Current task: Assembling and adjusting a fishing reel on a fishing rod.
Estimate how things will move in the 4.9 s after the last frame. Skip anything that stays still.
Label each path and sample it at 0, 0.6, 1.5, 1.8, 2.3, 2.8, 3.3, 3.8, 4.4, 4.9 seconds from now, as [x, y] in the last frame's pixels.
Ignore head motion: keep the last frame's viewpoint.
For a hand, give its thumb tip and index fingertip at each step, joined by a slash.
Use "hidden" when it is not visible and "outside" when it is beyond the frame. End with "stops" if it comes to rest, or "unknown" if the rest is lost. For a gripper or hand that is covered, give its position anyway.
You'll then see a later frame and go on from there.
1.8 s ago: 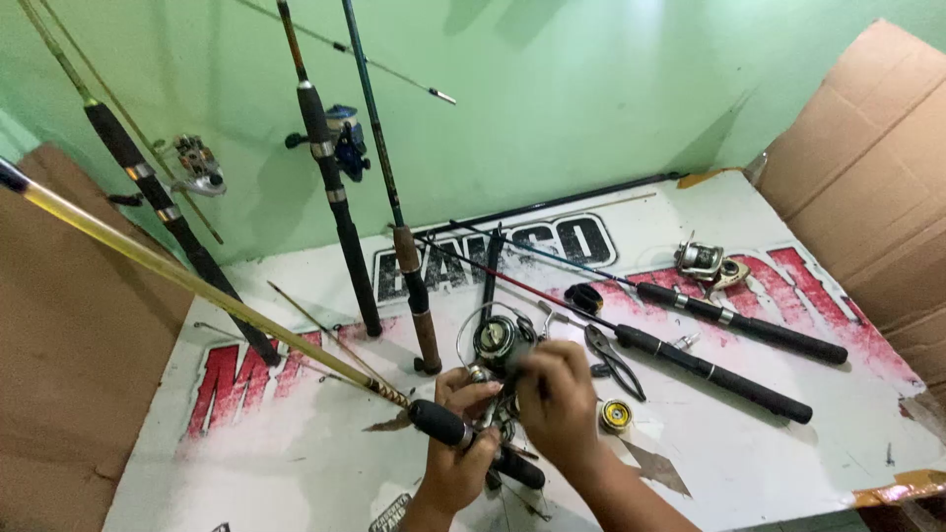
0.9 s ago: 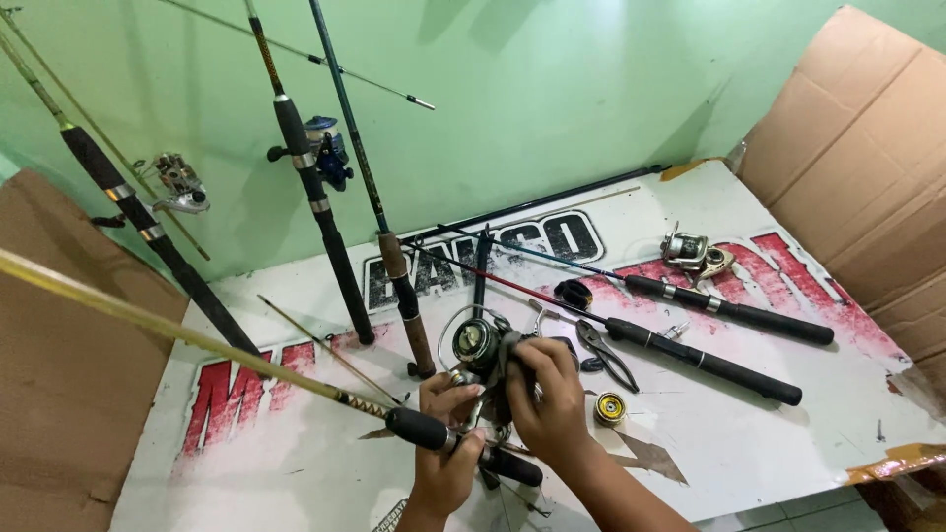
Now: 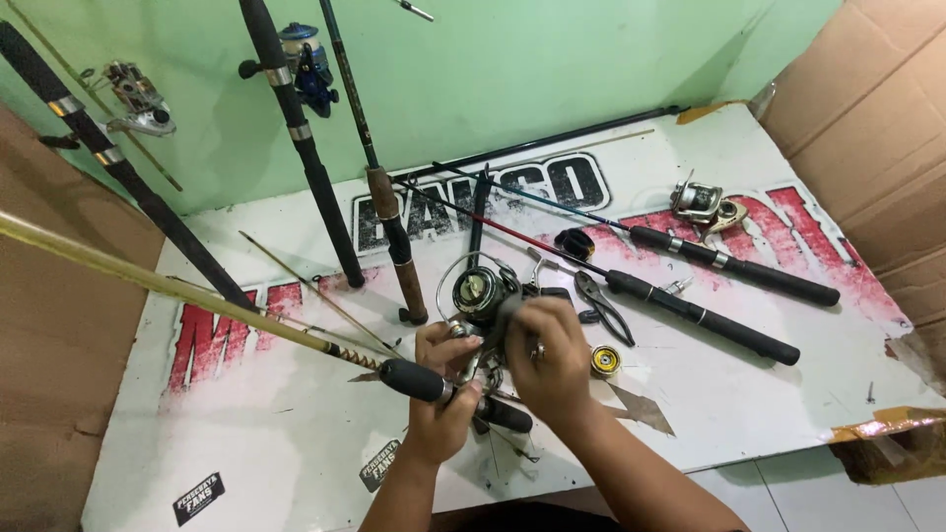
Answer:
small dark gray cloth: [504, 318] [500, 321] [495, 334] [494, 336] [494, 334] [489, 329] stops
right hand: [513, 320]/[513, 312] [508, 313]/[508, 313] [499, 340]/[497, 328] [496, 341]/[497, 334] [494, 346]/[492, 332] [490, 343]/[489, 327] [484, 346]/[486, 332] [486, 343]/[487, 333] [485, 346]/[487, 330] [486, 342]/[487, 324]

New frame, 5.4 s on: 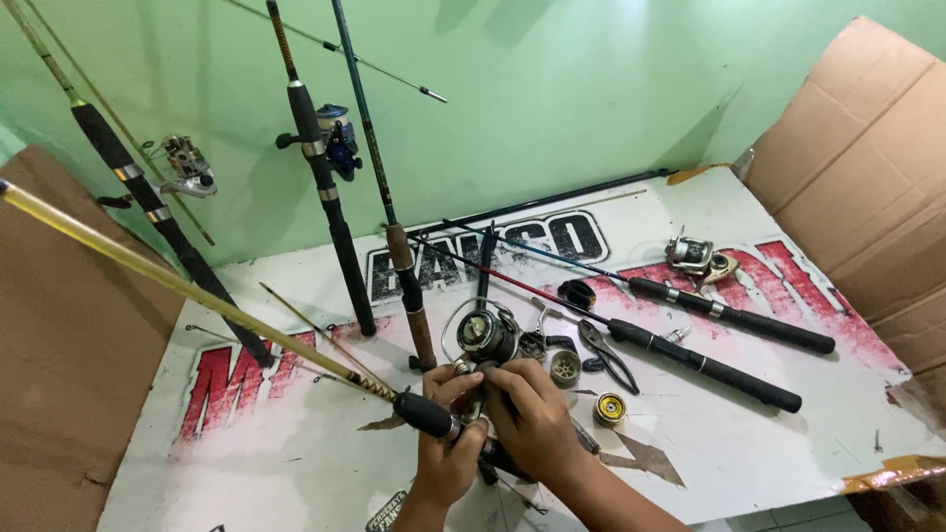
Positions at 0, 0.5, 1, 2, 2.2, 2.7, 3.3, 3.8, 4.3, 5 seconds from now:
yellow fishing rod with spinning reel: [423, 414] [410, 413] [394, 398] [383, 408] [380, 410] [389, 413] [392, 405] [397, 408] stops
small dark gray cloth: [489, 372] [517, 369] [507, 376] [521, 390] [526, 392] [534, 395] [530, 390] [526, 407] [535, 411] [535, 409]
left hand: [480, 428]/[481, 378] [472, 424]/[471, 381] [461, 414]/[439, 354] [455, 409]/[443, 377] [451, 409]/[439, 375] [458, 411]/[447, 375] [458, 408]/[452, 371] [462, 410]/[456, 373] [466, 416]/[461, 375] [468, 413]/[463, 375]
right hand: [490, 390]/[489, 373] [529, 364]/[530, 351] [510, 370]/[509, 366] [526, 376]/[523, 368] [531, 379]/[530, 372] [529, 374]/[530, 371] [534, 379]/[534, 365] [530, 389]/[532, 378] [536, 390]/[539, 380] [537, 393]/[542, 384]

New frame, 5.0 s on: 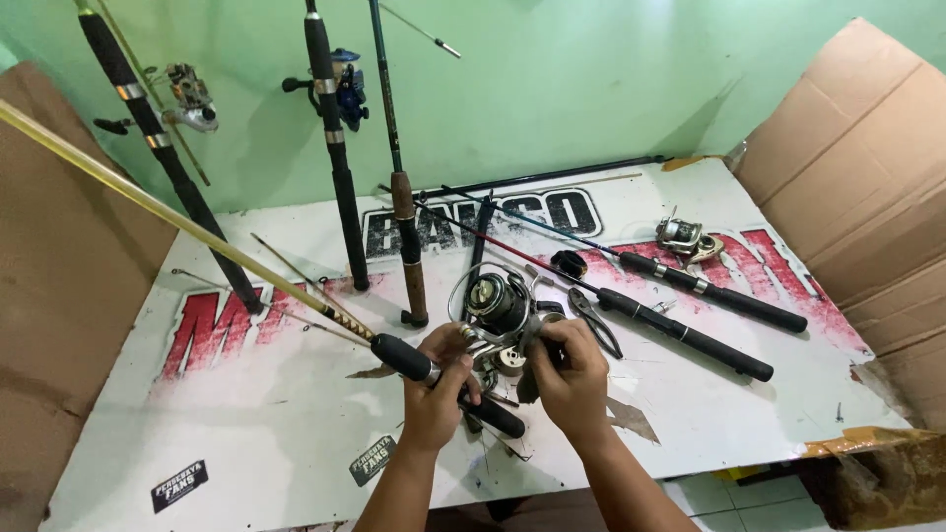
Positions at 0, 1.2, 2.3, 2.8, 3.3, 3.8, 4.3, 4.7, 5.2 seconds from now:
yellow fishing rod with spinning reel: [402, 358] [405, 362] [402, 363] [405, 368] [408, 366] [400, 361] [393, 313] [396, 380] [402, 410]
small dark gray cloth: [531, 358] [532, 353] [528, 359] [528, 361] [497, 357] [479, 360] [484, 311] [480, 365] [489, 386]
left hand: [465, 361]/[461, 326] [468, 365]/[465, 327] [465, 363]/[461, 326] [469, 369]/[465, 333] [471, 362]/[469, 326] [471, 361]/[460, 322] [461, 311]/[450, 278] [463, 369]/[454, 347] [473, 389]/[466, 371]
right hand: [533, 343]/[539, 334] [533, 338]/[539, 327] [530, 345]/[534, 334] [532, 344]/[538, 335] [507, 369]/[500, 351] [484, 373]/[474, 345] [519, 241]/[509, 223] outside outside

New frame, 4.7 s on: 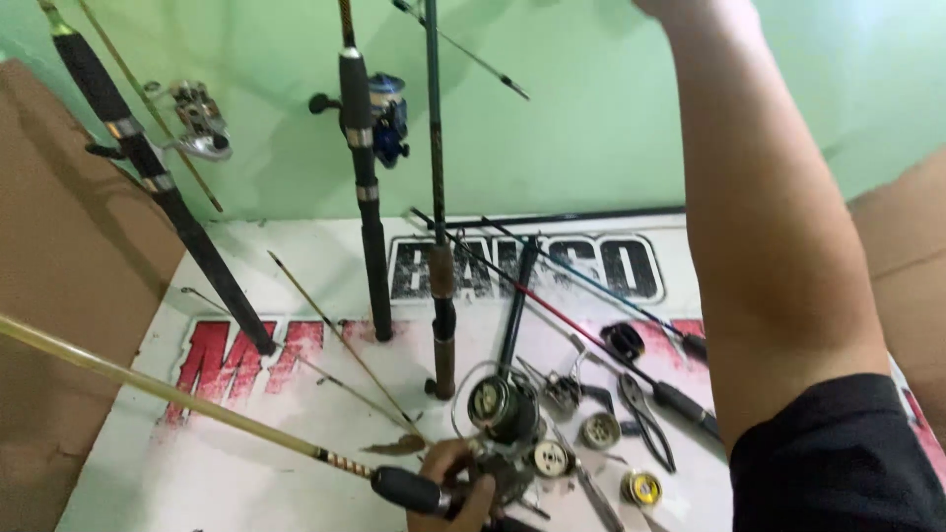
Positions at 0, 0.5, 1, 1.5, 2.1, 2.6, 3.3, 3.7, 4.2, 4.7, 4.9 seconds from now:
yellow fishing rod with spinning reel: [406, 489] [410, 521] [389, 513] outside outside outside outside outside outside outside outside
small dark gray cloth: [504, 479] [511, 501] [481, 499] outside [537, 522] outside [543, 524] [556, 529] outside outside outside
left hand: [484, 484]/[475, 450] [493, 507]/[485, 471] [466, 509]/[454, 466] outside/[477, 506] outside/[479, 519] outside/[474, 498] outside/[466, 487] outside/[481, 508] outside/[462, 498] stops
right hand: [597, 47]/outside [599, 19]/[623, 33] outside/[481, 509] [515, 522]/[511, 518] [548, 511]/[548, 491] [531, 527]/[535, 518] [543, 517]/[546, 514] [560, 502]/[559, 501] outside [555, 527]/[551, 527] [548, 529]/[549, 521]

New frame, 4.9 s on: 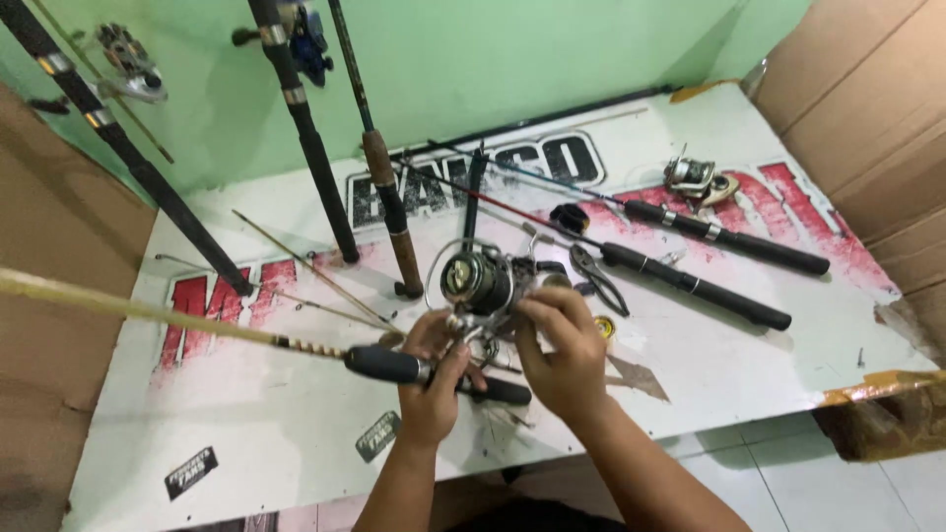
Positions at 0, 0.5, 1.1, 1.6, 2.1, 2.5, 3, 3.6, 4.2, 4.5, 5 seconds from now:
yellow fishing rod with spinning reel: [383, 364] [387, 363] [389, 360] [401, 361] [403, 363] [398, 364] [403, 359] [402, 356] [396, 356] [392, 353] [372, 361]
small dark gray cloth: [522, 318] [519, 321] [487, 339] [481, 338] [475, 333] [483, 336] [481, 340] [481, 336] [472, 352] [470, 339] [505, 305]
left hand: [462, 350]/[448, 312] [467, 353]/[459, 315] [465, 351]/[455, 308] [463, 349]/[457, 307] [460, 350]/[460, 308] [457, 351]/[459, 309] [462, 348]/[459, 307] [460, 348]/[457, 307] [455, 349]/[455, 306] [454, 342]/[448, 302] [457, 347]/[428, 306]
right hand: [521, 317]/[518, 304] [518, 323]/[519, 309] [486, 348]/[489, 343] [485, 342]/[478, 342] [482, 343]/[474, 339] [487, 339]/[480, 331] [479, 343]/[477, 341] [479, 346]/[472, 340] [468, 360]/[462, 354] [475, 347]/[464, 338] [508, 295]/[507, 288]

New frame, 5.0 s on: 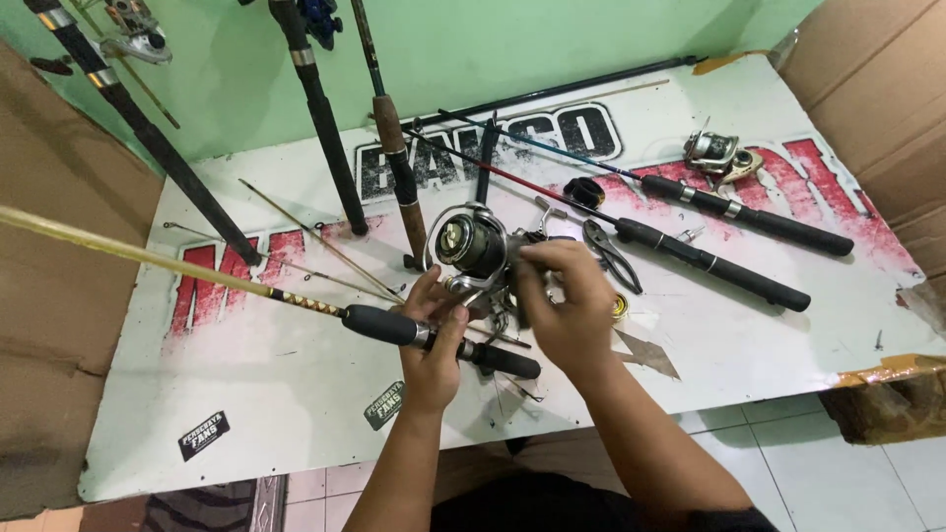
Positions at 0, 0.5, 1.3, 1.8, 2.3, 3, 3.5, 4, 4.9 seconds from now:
yellow fishing rod with spinning reel: [381, 325] [378, 328] [365, 331] [368, 306] [383, 251] [390, 247] [388, 252] [384, 251] [382, 247]
small dark gray cloth: [517, 270] [517, 273] [521, 317] [536, 318] [527, 324] [514, 336] [512, 344] [511, 355] [499, 354]
left hand: [467, 313]/[438, 271] [455, 315]/[438, 281] [451, 323]/[427, 281] [444, 309]/[400, 284] [491, 312]/[386, 251] [484, 330]/[431, 269] [484, 338]/[427, 270] [478, 336]/[424, 273] [473, 327]/[416, 269]
right hand: [520, 261]/[520, 252] [519, 262]/[515, 257] [532, 279]/[520, 263] [525, 304]/[530, 276] [501, 336]/[522, 304] [512, 338]/[499, 321] [517, 345]/[510, 339] [513, 345]/[504, 339] [510, 341]/[494, 332]

